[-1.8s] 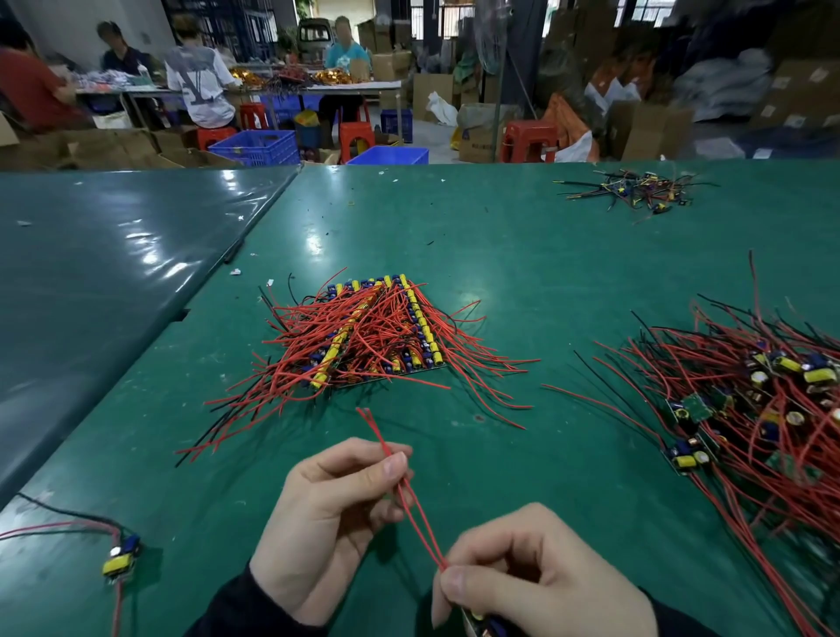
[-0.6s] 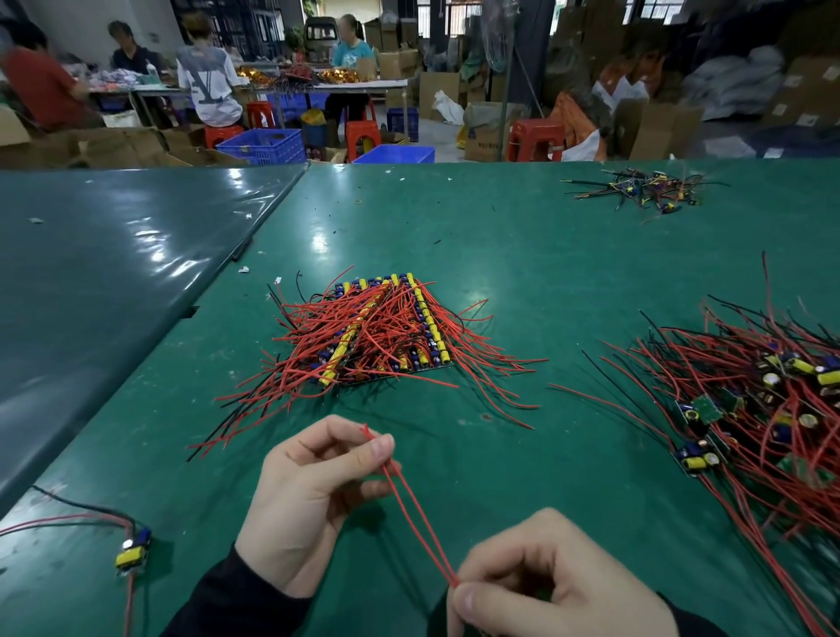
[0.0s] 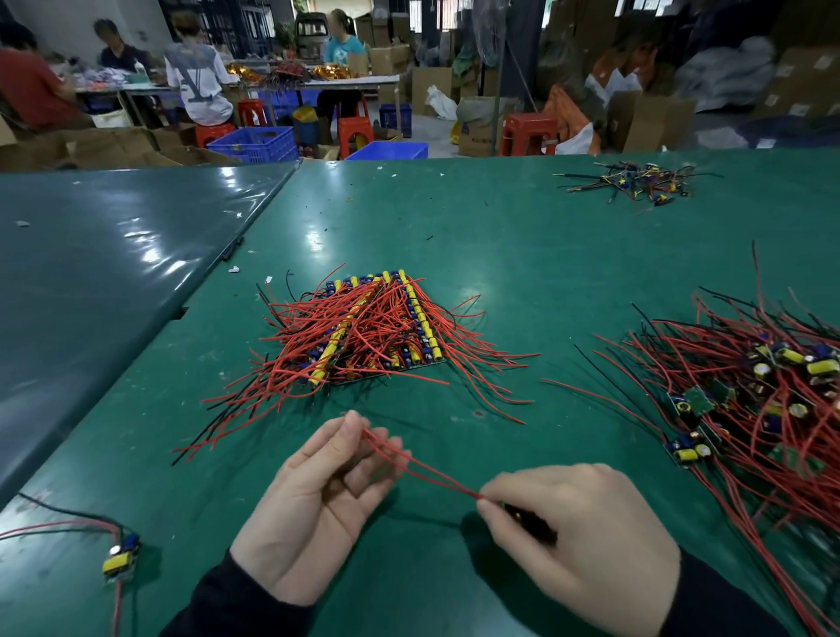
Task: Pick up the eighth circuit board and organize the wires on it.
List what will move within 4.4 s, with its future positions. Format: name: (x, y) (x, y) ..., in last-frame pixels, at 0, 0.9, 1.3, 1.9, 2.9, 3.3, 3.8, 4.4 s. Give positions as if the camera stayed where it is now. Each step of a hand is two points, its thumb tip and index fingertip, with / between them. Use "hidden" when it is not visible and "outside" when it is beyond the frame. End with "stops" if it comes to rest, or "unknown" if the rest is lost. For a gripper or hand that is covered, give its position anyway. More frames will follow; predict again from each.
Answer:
small circuit board with red and black wires: (528, 520) (473, 499) (475, 495) (507, 542) (498, 471) (486, 459) (428, 488) (466, 501)
left hand: (369, 441)/(370, 430) (378, 491)/(378, 463) (377, 481)/(370, 464) (353, 428)/(352, 428) (472, 534)/(502, 517) (506, 538)/(496, 455) (424, 514)/(419, 478) (448, 511)/(457, 478)
right hand: (483, 508)/(489, 516) (480, 501)/(492, 509) (480, 500)/(493, 508) (456, 548)/(456, 553) (504, 458)/(472, 442) (507, 466)/(489, 449) (503, 476)/(484, 453) (449, 507)/(441, 534)

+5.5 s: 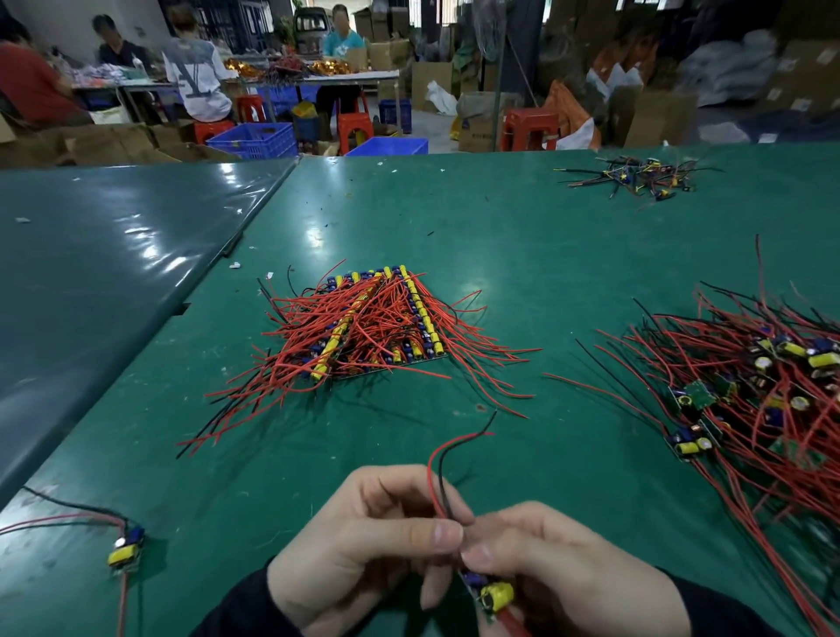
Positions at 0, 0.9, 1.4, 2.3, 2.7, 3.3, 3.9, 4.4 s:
small circuit board with red and black wires: (487, 590) (509, 569) (489, 585) (524, 587) (510, 575) (502, 608) (498, 581) (514, 535)
left hand: (471, 549)/(472, 532) (464, 509)/(462, 492) (449, 478)/(449, 492) (425, 467)/(435, 449) (410, 447)/(420, 437) (386, 433)/(407, 436) (362, 411)/(371, 442) (380, 422)/(356, 456)
right hand: (463, 551)/(428, 589) (457, 522)/(486, 592) (448, 533)/(474, 604) (462, 533)/(500, 607) (461, 536)/(493, 601) (442, 561)/(481, 625) (455, 544)/(480, 602) (461, 529)/(464, 551)

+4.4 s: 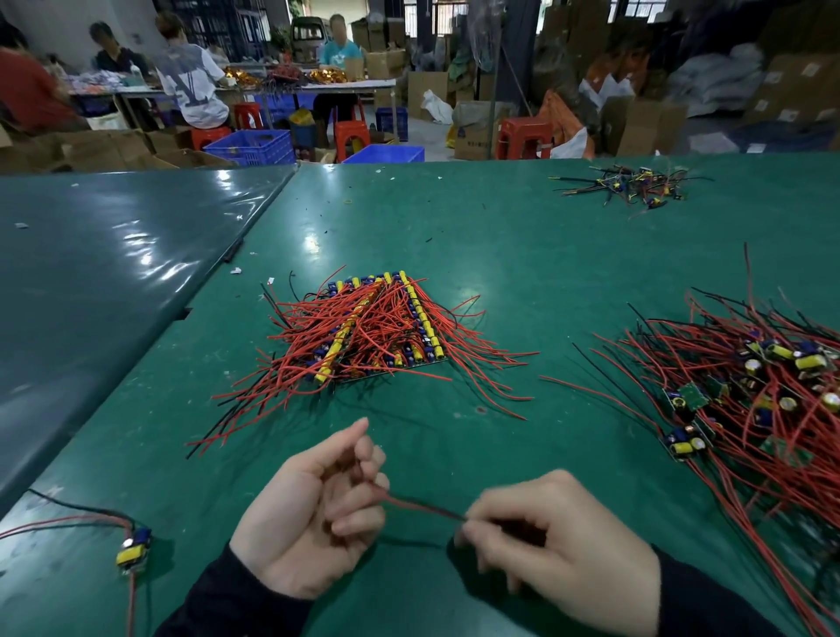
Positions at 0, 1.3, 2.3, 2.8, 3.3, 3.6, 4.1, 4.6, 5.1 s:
small circuit board with red and black wires: (514, 532) (443, 478) hidden hidden hidden hidden hidden hidden hidden
strip of joined circuit boards with red wires: (341, 338) (341, 338) (341, 338) (341, 338) (394, 364) (445, 391) (491, 430) (522, 448) (520, 439)
small circuit board with red and black wires: hidden hidden hidden hidden hidden (475, 286) (450, 359) (405, 434) (405, 408)
left hand: (384, 423)/(361, 456) (294, 379)/(318, 394) unknown

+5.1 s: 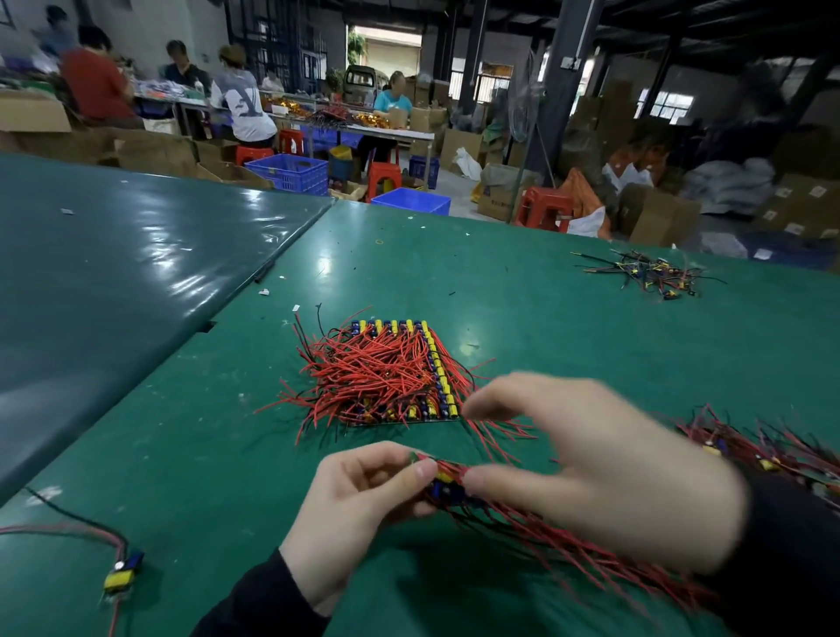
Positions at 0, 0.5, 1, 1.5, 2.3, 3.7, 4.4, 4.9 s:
strip of joined circuit boards with red wires: (538, 528) (503, 529) (508, 548) (526, 564) (598, 558) stops
small circuit board with red and black wires: (425, 473) (417, 471) (420, 484) (413, 488) (375, 453) (444, 518) (453, 543) (459, 541)
left hand: (436, 477)/(442, 478) (432, 480)/(433, 470) (429, 484)/(438, 485) (414, 481)/(431, 486) (391, 458)/(382, 431) (477, 527)/(480, 503) (445, 540)/(442, 502) (468, 532)/(450, 507)
right hand: (447, 464)/(443, 413) (431, 498)/(443, 490) (437, 499)/(440, 504) (444, 515)/(439, 521) (472, 434)/(444, 426) (432, 544)/(442, 521) (450, 535)/(417, 560) unknown

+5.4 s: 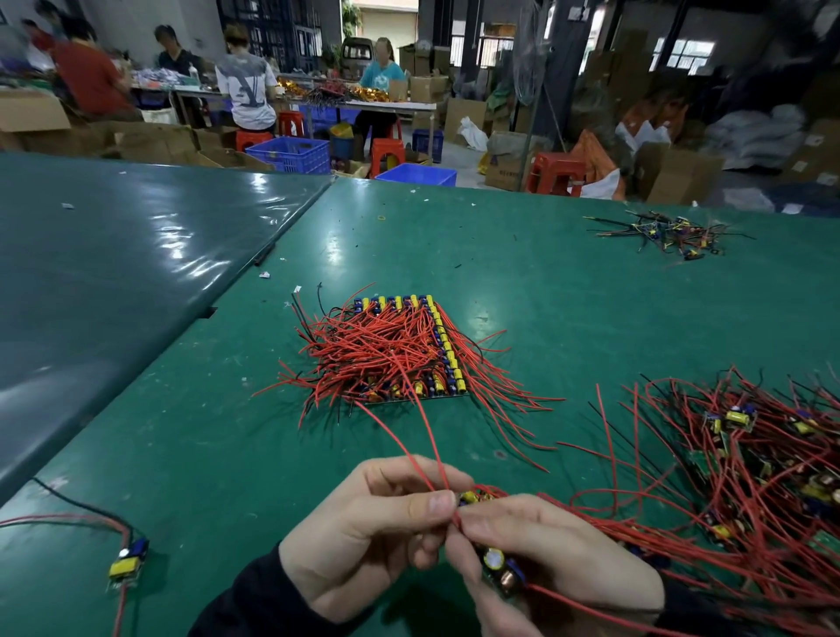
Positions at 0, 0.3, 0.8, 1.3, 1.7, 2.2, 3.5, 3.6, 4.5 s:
small circuit board with red and black wires: (499, 566) (493, 537) (505, 534) (507, 541) (469, 578) (481, 570) (478, 461) (464, 462) (459, 493)
left hand: (461, 551)/(471, 507) (480, 491)/(466, 489) (449, 479)/(477, 484) (425, 457)/(429, 443) (424, 456)/(435, 463) (422, 427)/(418, 465) (450, 459)/(453, 464) (430, 451)/(442, 451) (459, 484)/(461, 483)
right hand: (440, 516)/(442, 567) (443, 494)/(463, 550) (452, 497)/(473, 548) (441, 519)/(479, 560) (420, 534)/(445, 588) (438, 540)/(453, 594) (492, 458)/(473, 451) (449, 488)/(464, 461) (438, 511)/(443, 495)

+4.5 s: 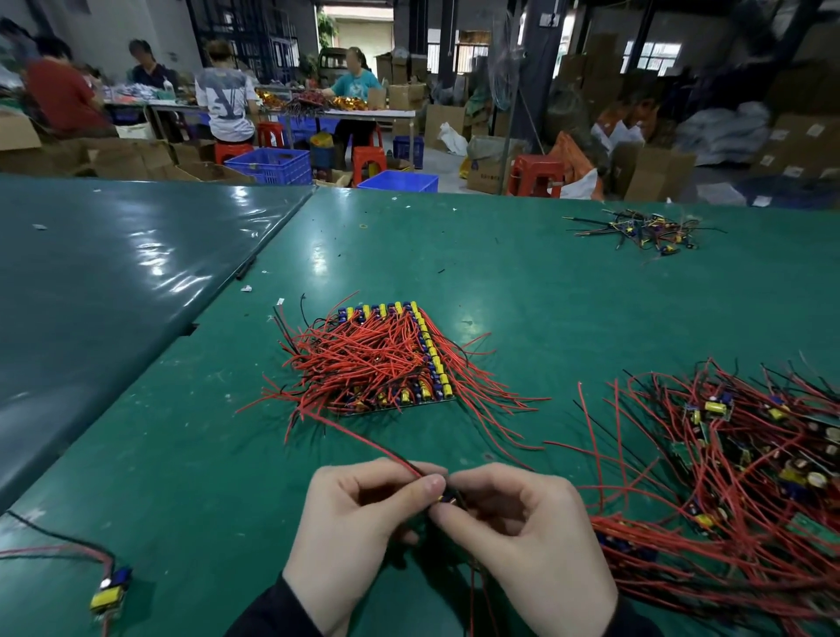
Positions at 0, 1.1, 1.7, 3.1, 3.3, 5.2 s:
small circuit board with red and black wires: (448, 500) (453, 510) (444, 522) (468, 565) (471, 566) hidden
left hand: (446, 491)/(449, 490) (425, 458)/(446, 464) (444, 467)/(432, 507) (403, 443)/(408, 435) (417, 442)/(417, 417) unknown
right hand: (428, 519)/(432, 503) (432, 500)/(441, 507) (430, 522)/(445, 542) (426, 530)/(435, 556) (430, 530)/(442, 552) unknown

